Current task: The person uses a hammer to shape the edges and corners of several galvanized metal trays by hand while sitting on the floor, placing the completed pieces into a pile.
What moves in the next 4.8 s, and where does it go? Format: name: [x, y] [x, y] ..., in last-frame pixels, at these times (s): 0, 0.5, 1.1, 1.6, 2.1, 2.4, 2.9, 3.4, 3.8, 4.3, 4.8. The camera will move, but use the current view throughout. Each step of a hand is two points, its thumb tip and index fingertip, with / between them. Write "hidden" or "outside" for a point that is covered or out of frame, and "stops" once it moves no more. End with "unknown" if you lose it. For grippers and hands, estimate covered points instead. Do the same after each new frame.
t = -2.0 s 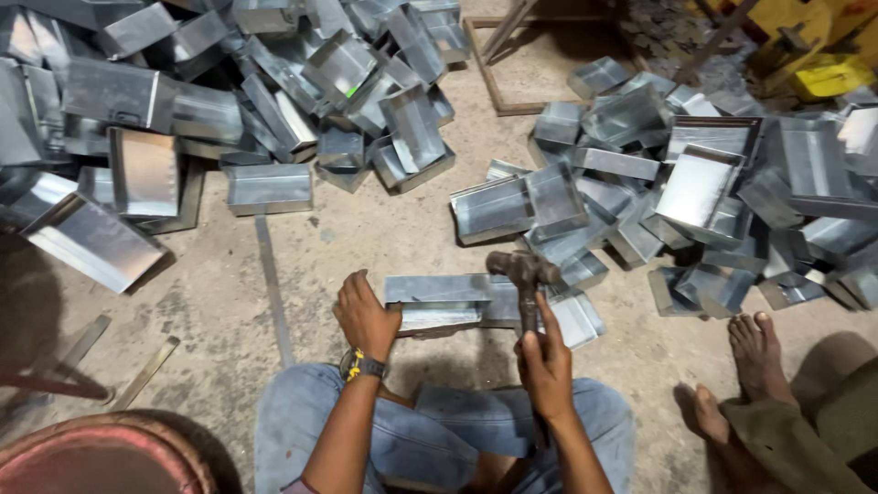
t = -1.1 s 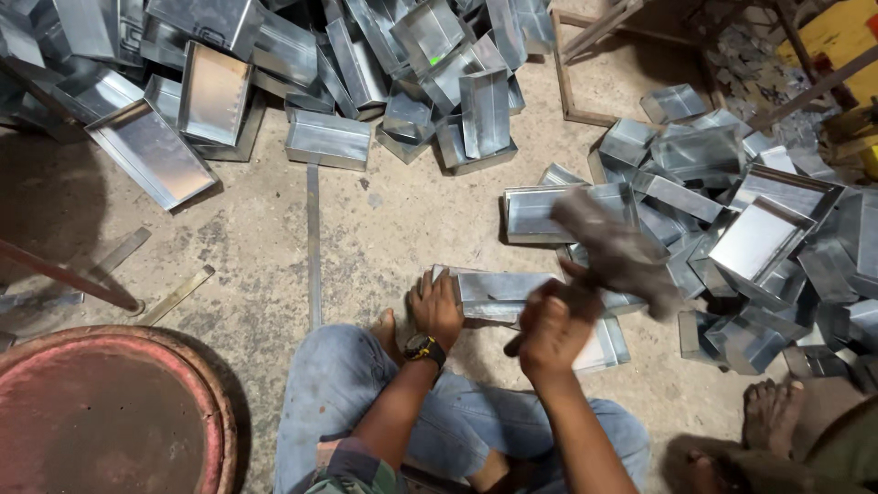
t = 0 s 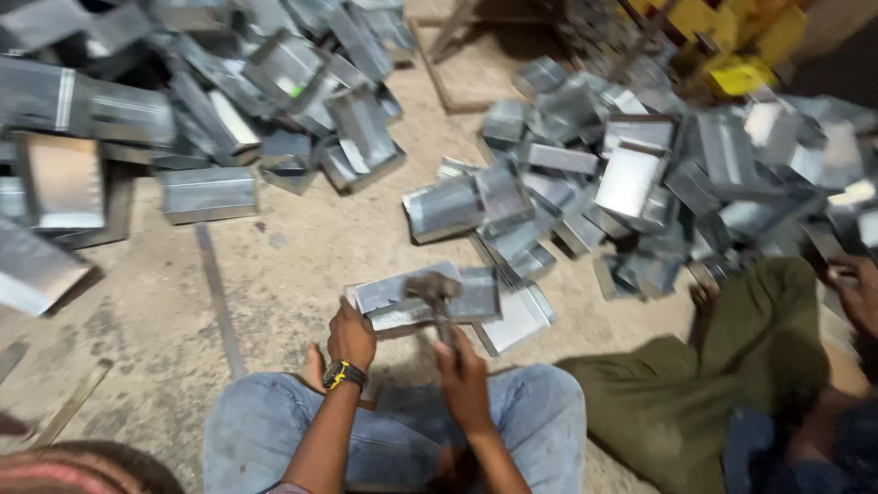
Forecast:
ball-peen hammer: [439, 310] [496, 314] [469, 291] [455, 303] [559, 278] [406, 279] [423, 289] [473, 332] [490, 328] [453, 332] [372, 298]
galvanized metal tray: [405, 296] [374, 309] [375, 305] [376, 304] [425, 297] [428, 293] [423, 295] [428, 287] [370, 301] [413, 297] [417, 295]
left hand: [365, 312]/[345, 299] [425, 308]/[407, 286] [389, 306]/[379, 290] [387, 298]/[378, 282] [400, 317]/[381, 295] [406, 317]/[377, 293] [394, 312]/[377, 292] [384, 303]/[376, 280] [379, 294]/[381, 277] [372, 321]/[353, 302] [379, 329]/[358, 309]
right hand: [440, 344]/[442, 325] [491, 342]/[495, 324] [458, 318]/[468, 303] [450, 327]/[450, 314] [522, 322]/[509, 282] [423, 306]/[434, 290] [435, 320]/[442, 295] [470, 364]/[469, 349] [486, 366]/[482, 354] [451, 362]/[450, 344] [379, 320]/[386, 296]

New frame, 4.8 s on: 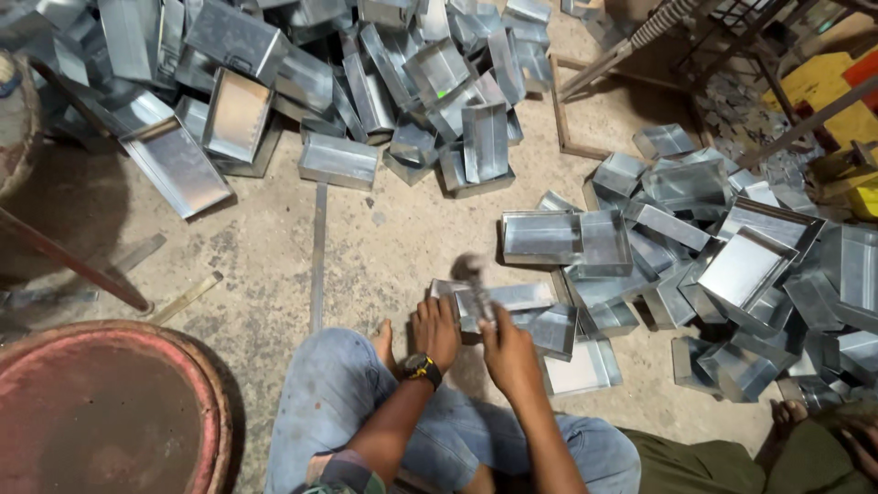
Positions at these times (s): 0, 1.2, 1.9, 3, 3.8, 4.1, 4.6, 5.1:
ball-peen hammer: [479, 294] [557, 352] [608, 387] [574, 337] [568, 323] [538, 325] [569, 328] [566, 330]
galvanized metal tray: [546, 331] [546, 331] [583, 302] [488, 293] [485, 317] [483, 312] [501, 306] [507, 317]
left hand: [457, 324]/[445, 299] [416, 94]/[402, 99] [554, 319]/[552, 308] [487, 292]/[476, 254] [474, 326]/[473, 279] [472, 314]/[472, 278] [478, 307]/[481, 293] [482, 316]/[485, 296]
right hand: [481, 316]/[491, 296] [547, 383]/[562, 369] [584, 398]/[604, 387] [556, 368]/[576, 344] [557, 360]/[578, 336] [535, 347]/[551, 326] [565, 362]/[579, 341] [575, 344]/[587, 330]

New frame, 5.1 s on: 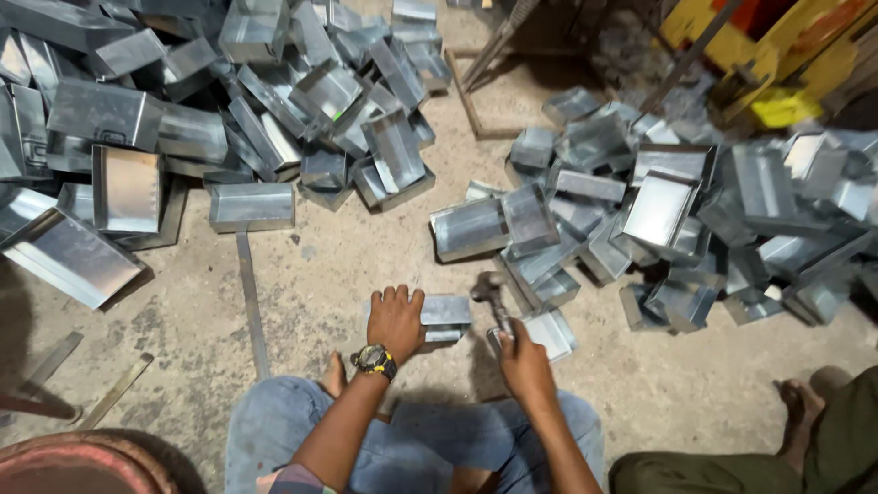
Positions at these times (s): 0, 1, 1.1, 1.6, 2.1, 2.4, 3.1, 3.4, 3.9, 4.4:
ball-peen hammer: [498, 312] [501, 314] [481, 327] [512, 329] [445, 297] [421, 302] [464, 322] [503, 348] [524, 354] [516, 345]
galvanized metal tray: [421, 316] [417, 309] [417, 320] [432, 315] [433, 318] [442, 305] [436, 311] [433, 306] [427, 303] [401, 312]
left hand: [418, 320]/[416, 299] [410, 307]/[413, 295] [409, 311]/[412, 294] [387, 331]/[375, 306] [393, 334]/[381, 311] [394, 328]/[383, 308] [394, 334]/[379, 311] [389, 336]/[376, 314] [377, 319]/[364, 300] [452, 313]/[434, 289]
right hand: [507, 322]/[518, 306] [498, 347]/[499, 334] [487, 344]/[496, 332] [484, 347]/[496, 327] [432, 336]/[447, 301] [429, 327]/[433, 296] [464, 354]/[477, 324] [496, 373]/[509, 351] [511, 371]/[525, 354] [509, 367]/[520, 350]

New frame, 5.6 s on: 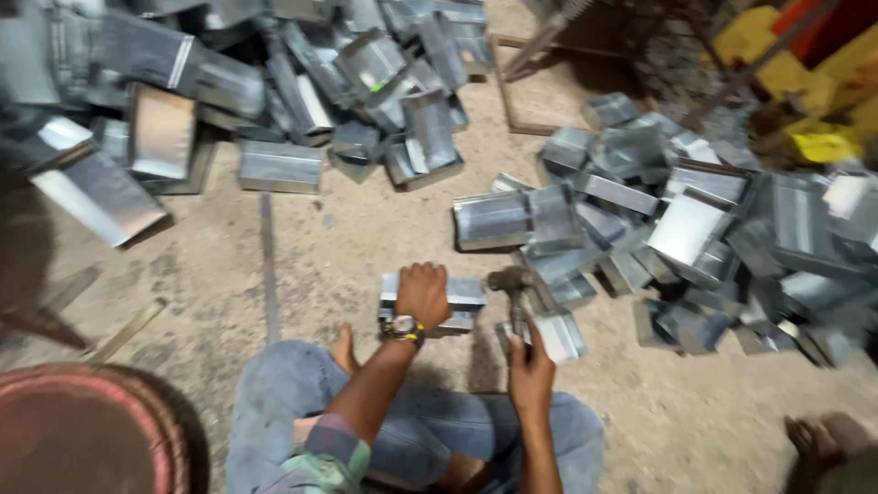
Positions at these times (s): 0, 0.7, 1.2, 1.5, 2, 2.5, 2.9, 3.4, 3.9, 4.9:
ball-peen hammer: [516, 307] [529, 340] [534, 342] [568, 369] [583, 371] [541, 332] [510, 332] [533, 312] [530, 341] [558, 360]
galvanized metal tray: [432, 299] [423, 321] hidden hidden hidden hidden hidden hidden hidden hidden
shiny shallow metal tray: [551, 336] [551, 336] [551, 336] [539, 345] [518, 328] [447, 303] [451, 287] [448, 307] [457, 307] [447, 291]
left hand: [440, 304]/[437, 281] [417, 303]/[410, 309] [388, 110]/[366, 101] [510, 385]/[515, 371] [467, 330]/[474, 323] [451, 304]/[428, 266] [448, 300]/[440, 258] [437, 326]/[425, 274] [428, 307]/[432, 284] [459, 312]/[447, 258]
right hand: [514, 342]/[526, 318] [523, 357]/[535, 344] [527, 359]/[533, 344] [556, 376]/[572, 363] [569, 376]/[589, 364] [528, 367]/[551, 340] [505, 367]/[519, 339] [515, 338]/[532, 314] [524, 366]/[541, 341] [547, 374]/[566, 356]

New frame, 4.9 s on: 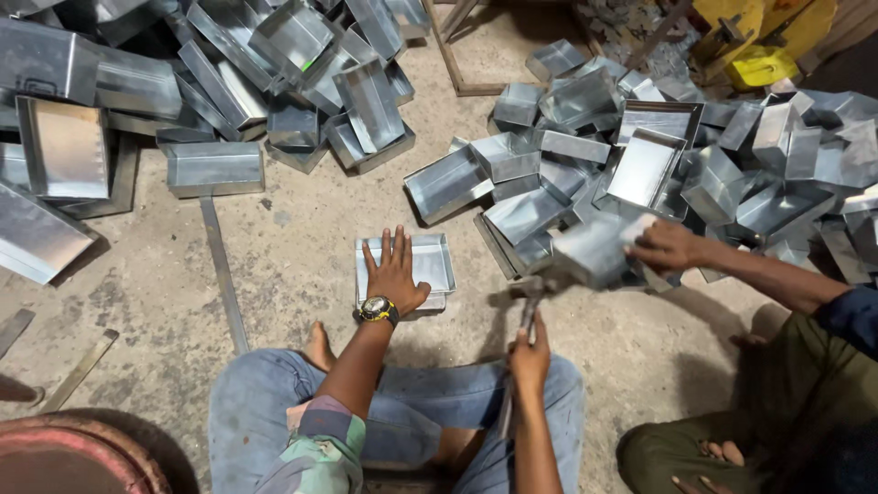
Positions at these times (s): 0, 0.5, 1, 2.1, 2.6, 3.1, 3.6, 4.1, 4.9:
ball-peen hammer: [527, 316] [494, 266] [510, 302] [469, 288] [446, 283] [444, 271] [406, 292] [428, 304] [483, 280]
shiny shallow metal tray: [406, 268] [399, 287] [400, 288] [396, 287] [418, 277] [424, 281] [439, 281] [420, 277] [404, 272]
left hand: [423, 286]/[403, 234] [415, 308]/[398, 252] [394, 257]/[396, 254] [395, 285]/[388, 263] [376, 299]/[366, 277] [383, 303]/[373, 285] [383, 301]/[372, 283] [385, 303]/[372, 283] [374, 270]/[370, 236]
right hand: [518, 331]/[534, 310] [485, 302]/[499, 271] [505, 328]/[517, 299] [467, 325]/[479, 292] [448, 306]/[456, 292] [450, 312]/[462, 274] [426, 322]/[419, 283] [427, 327]/[441, 288] [484, 319]/[499, 280]

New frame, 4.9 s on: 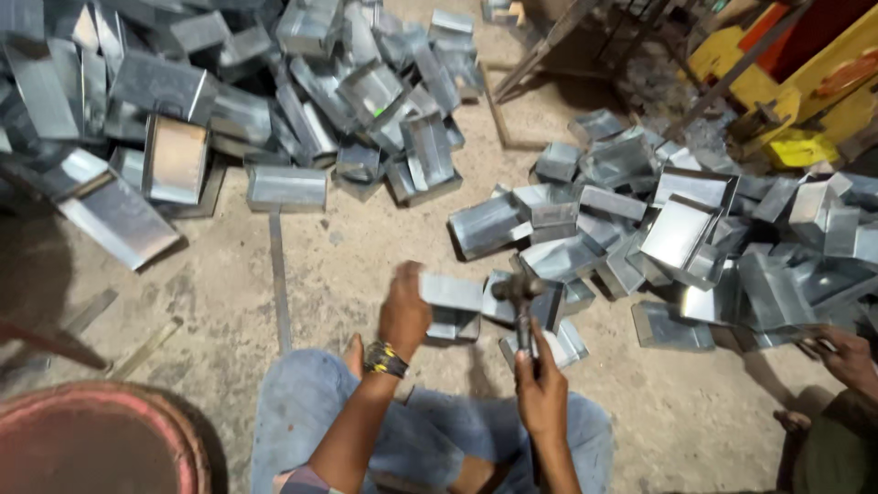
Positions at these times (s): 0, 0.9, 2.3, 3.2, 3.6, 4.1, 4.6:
ball-peen hammer: [523, 316] [493, 308] [511, 339] [455, 329] [464, 323] [491, 319] [511, 300]
shiny shallow metal tray: [450, 303] [424, 315] [433, 318] [475, 308] [473, 301] [461, 300] [451, 301]
left hand: [422, 300]/[422, 269] [431, 311]/[430, 301] [396, 329]/[370, 298] [430, 328]/[422, 310] [434, 326]/[419, 309] [429, 314]/[416, 291] [453, 284]/[454, 277]
right hand: [522, 351]/[537, 317] [500, 331]/[510, 301] [504, 372]/[524, 336] [463, 360]/[473, 327] [468, 360]/[478, 329] [484, 356]/[502, 323] [513, 333]/[530, 297]

